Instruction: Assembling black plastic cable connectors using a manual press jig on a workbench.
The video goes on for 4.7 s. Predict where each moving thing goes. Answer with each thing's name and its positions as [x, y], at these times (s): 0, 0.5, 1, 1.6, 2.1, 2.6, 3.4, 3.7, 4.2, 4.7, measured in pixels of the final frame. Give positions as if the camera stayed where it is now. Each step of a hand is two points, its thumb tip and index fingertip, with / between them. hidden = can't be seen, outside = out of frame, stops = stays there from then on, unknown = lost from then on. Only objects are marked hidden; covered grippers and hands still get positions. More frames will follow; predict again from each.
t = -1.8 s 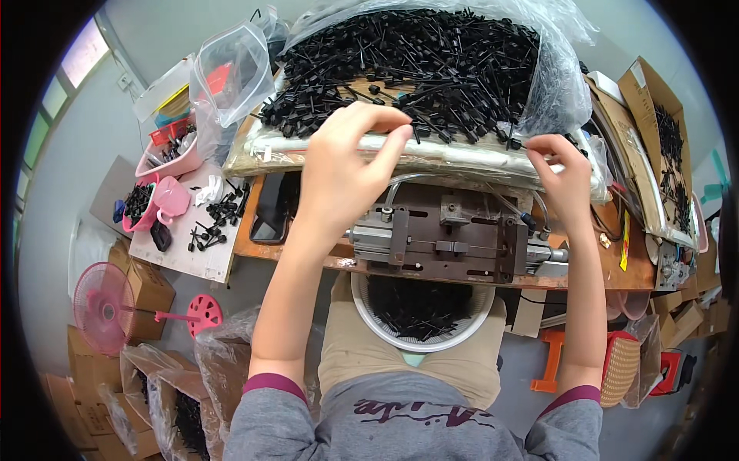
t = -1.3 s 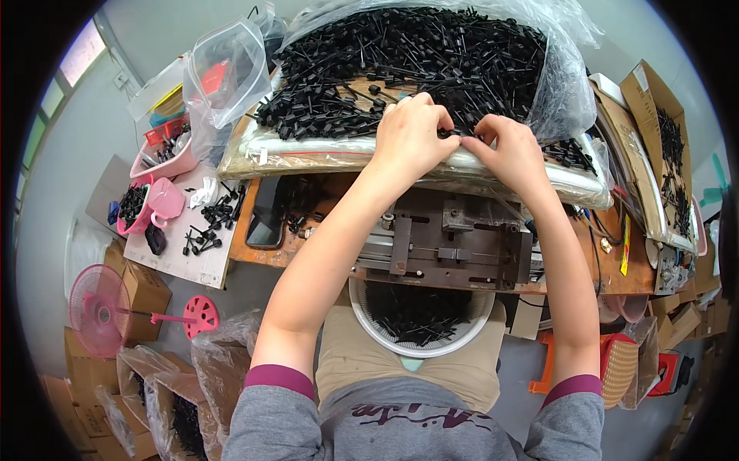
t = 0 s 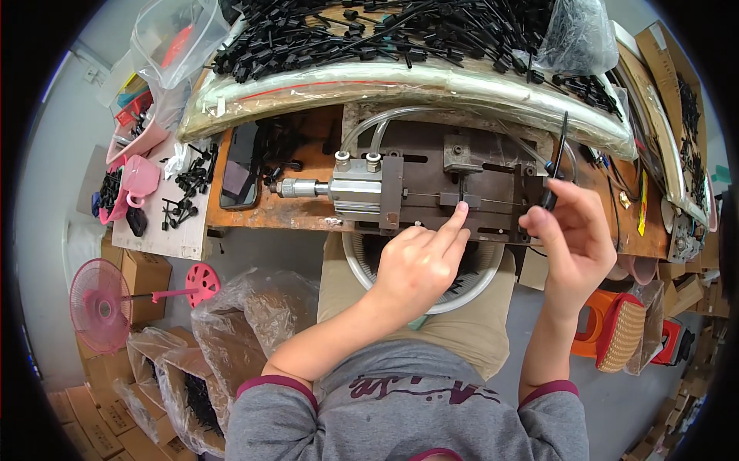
black plastic cable connector: [557, 165] [499, 208] [479, 213] [460, 195] [462, 201] hidden hidden hidden hidden hidden
black plastic cable connector: hidden hidden hidden hidden hidden [477, 191] [461, 192] hidden hidden hidden
black plastic cable connector: hidden hidden hidden hidden hidden hidden [570, 75] [511, 202] [462, 196] [463, 199]
left hand: [453, 252]/[460, 235] [457, 250]/[462, 234] [441, 229]/[448, 208] [399, 26]/[389, 17] outside [464, 258]/[470, 234] [452, 255]/[456, 238] [477, 217]/[482, 171] [470, 25]/[463, 13] [518, 18]/outside
right hand: [532, 212]/[549, 183] [487, 251]/[495, 234] [473, 262]/[479, 246] [465, 252]/[461, 240] [462, 245]/[473, 225] [480, 20]/outside [565, 76]/[555, 61] [505, 232]/[509, 205] [467, 251]/[463, 238] [463, 251]/[470, 230]

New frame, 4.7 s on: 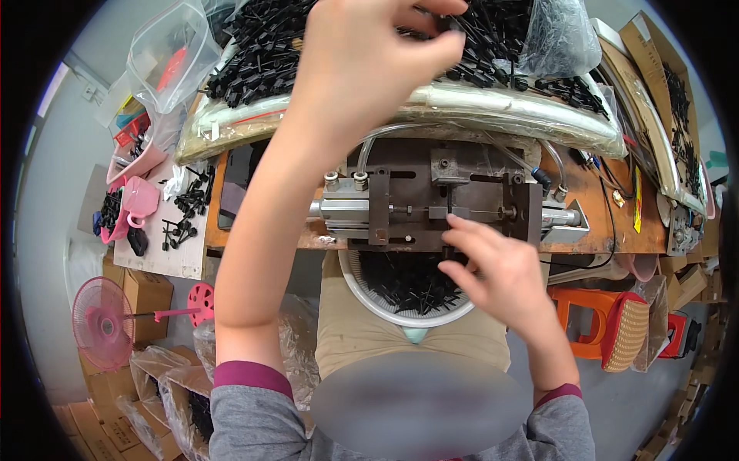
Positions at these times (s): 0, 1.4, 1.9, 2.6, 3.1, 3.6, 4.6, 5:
black plastic cable connector: [453, 24] [442, 218] [446, 223] [446, 218] hidden hidden hidden hidden
bunch of black cable connectors: hidden [515, 154] [515, 229] [515, 251] [496, 259] [493, 267] [490, 278] [494, 276]
black plastic cable connector: hidden hidden hidden hidden [492, 275] [490, 279] [447, 206] [447, 223]
left hand: [487, 23]/[465, 4] [440, 245]/[439, 189] [446, 279]/[450, 258] [457, 281]/[461, 252] [470, 318]/[482, 299] [455, 330]/[474, 308] [442, 266]/[446, 247] [457, 292]/[464, 270]
right hand: [452, 264]/[457, 242] [522, 111]/[513, 109] [524, 215]/[517, 189] [518, 243]/[527, 211] [513, 235]/[491, 232] [510, 242]/[489, 249] [495, 274]/[494, 241] [498, 266]/[496, 239]

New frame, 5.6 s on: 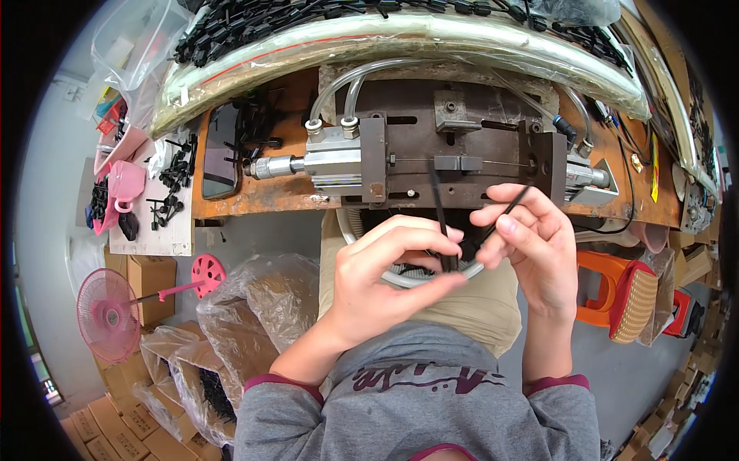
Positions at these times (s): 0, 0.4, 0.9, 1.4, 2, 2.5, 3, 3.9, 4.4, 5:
bunch of black cable connectors: [499, 220] [491, 236] [461, 169] [459, 160] [453, 182] hidden hidden hidden hidden hidden
black plastic cable connector: hidden hidden hidden hidden [487, 246] [303, 259] [191, 202] hidden hidden hidden
left hand: [455, 275]/[452, 252] [465, 296]/[469, 246] [449, 239]/[459, 220] [448, 223]/[453, 209] [461, 264]/[461, 258] [305, 268]/[322, 257] [199, 205]/[191, 196] [225, 194]/[190, 183] [324, 249]/[284, 243] [336, 256]/[297, 243]
right hand: [504, 216]/[489, 189] [496, 219]/[485, 187] [523, 214]/[532, 181] [524, 241]/[523, 223] [485, 251]/[485, 231] unknown

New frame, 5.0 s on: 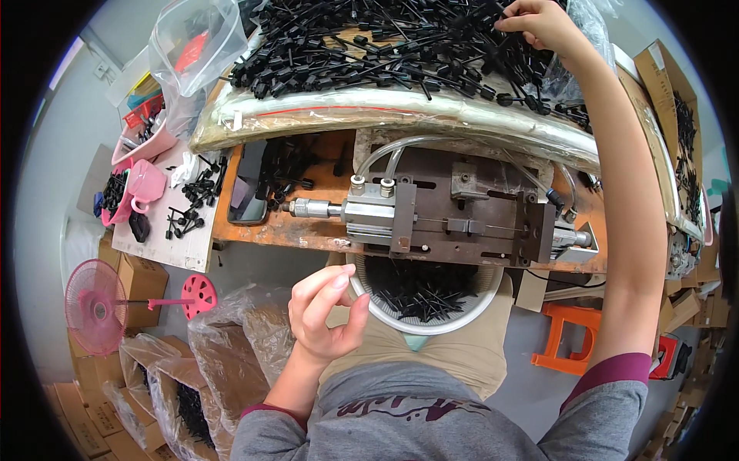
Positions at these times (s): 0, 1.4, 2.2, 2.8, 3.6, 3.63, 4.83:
bunch of black cable connectors: [508, 35] [562, 215] [543, 261] [524, 270] [508, 272] [503, 273] [505, 248]
black plastic cable connector: hidden [474, 264] [466, 222] hidden hidden hidden hidden
left hand: [359, 292]/[339, 275] [468, 314]/[473, 286] [460, 276]/[465, 260] [460, 292]/[472, 268] [477, 298]/[482, 276] [484, 309]/[489, 285] [459, 278]/[464, 262]
right hand: [501, 27]/[509, 25] [568, 211]/[549, 200] [541, 263]/[549, 249] [517, 262]/[518, 244] [507, 271]/[510, 250] [503, 273]/[506, 250] [489, 290]/[497, 275]

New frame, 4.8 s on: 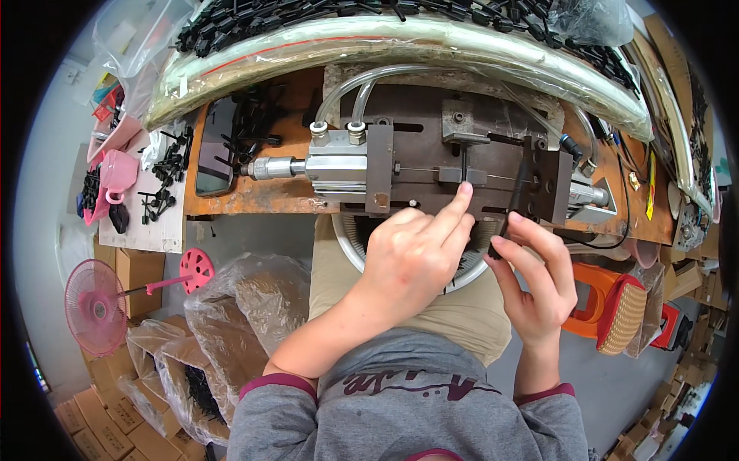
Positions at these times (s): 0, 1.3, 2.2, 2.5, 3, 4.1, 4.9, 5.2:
bunch of black cable connectors: [512, 205] [454, 190] hidden hidden hidden hidden hidden hidden
left hand: [456, 239]/[461, 220] outside [405, 348]/outside [391, 357]/outside outside [458, 440]/outside [436, 281]/[422, 274] [440, 276]/[442, 260]
right hand: [492, 256]/[502, 239] [452, 251]/[458, 236] [426, 291]/[421, 287] [429, 287]/[423, 282] [424, 290]/[426, 276] [415, 302]/[415, 283] [543, 149]/[548, 137] outside

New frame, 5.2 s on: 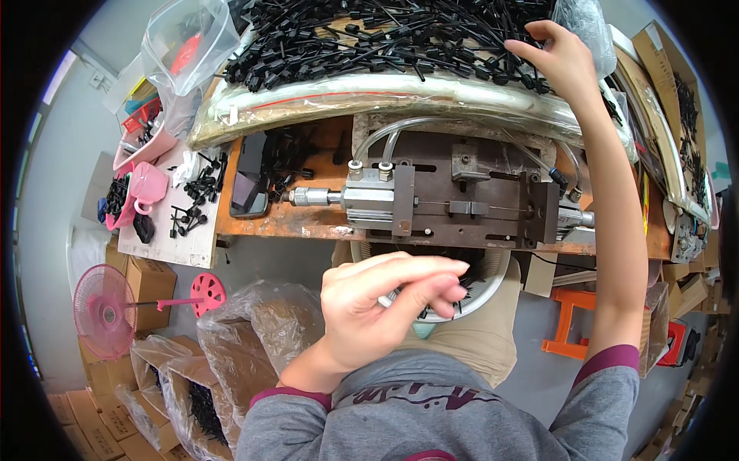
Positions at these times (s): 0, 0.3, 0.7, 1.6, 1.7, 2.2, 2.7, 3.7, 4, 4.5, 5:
bunch of black cable connectors: hidden hidden hidden [582, 33] [587, 41] [535, 176] [538, 187] hidden hidden hidden hidden
black plastic cable connector: hidden hidden hidden hidden hidden hidden [504, 231] [476, 223] [474, 209] [470, 201] [471, 200]
left hand: [452, 281]/[454, 267] [445, 305]/[395, 274] [451, 305]/[434, 301] [469, 273]/[470, 235] [473, 265]/[480, 231] [514, 269]/[510, 191] [491, 288]/[505, 257] [467, 276]/[474, 257] [466, 264]/[470, 247] [463, 259]/[466, 242] [464, 259]/[467, 242]
right hand: [513, 44]/[535, 31] [488, 44]/[513, 36] [495, 35]/[515, 28] [565, 32]/[560, 23] [570, 34]/[565, 25] [539, 164]/[539, 142] [546, 188]/[559, 174] unknown

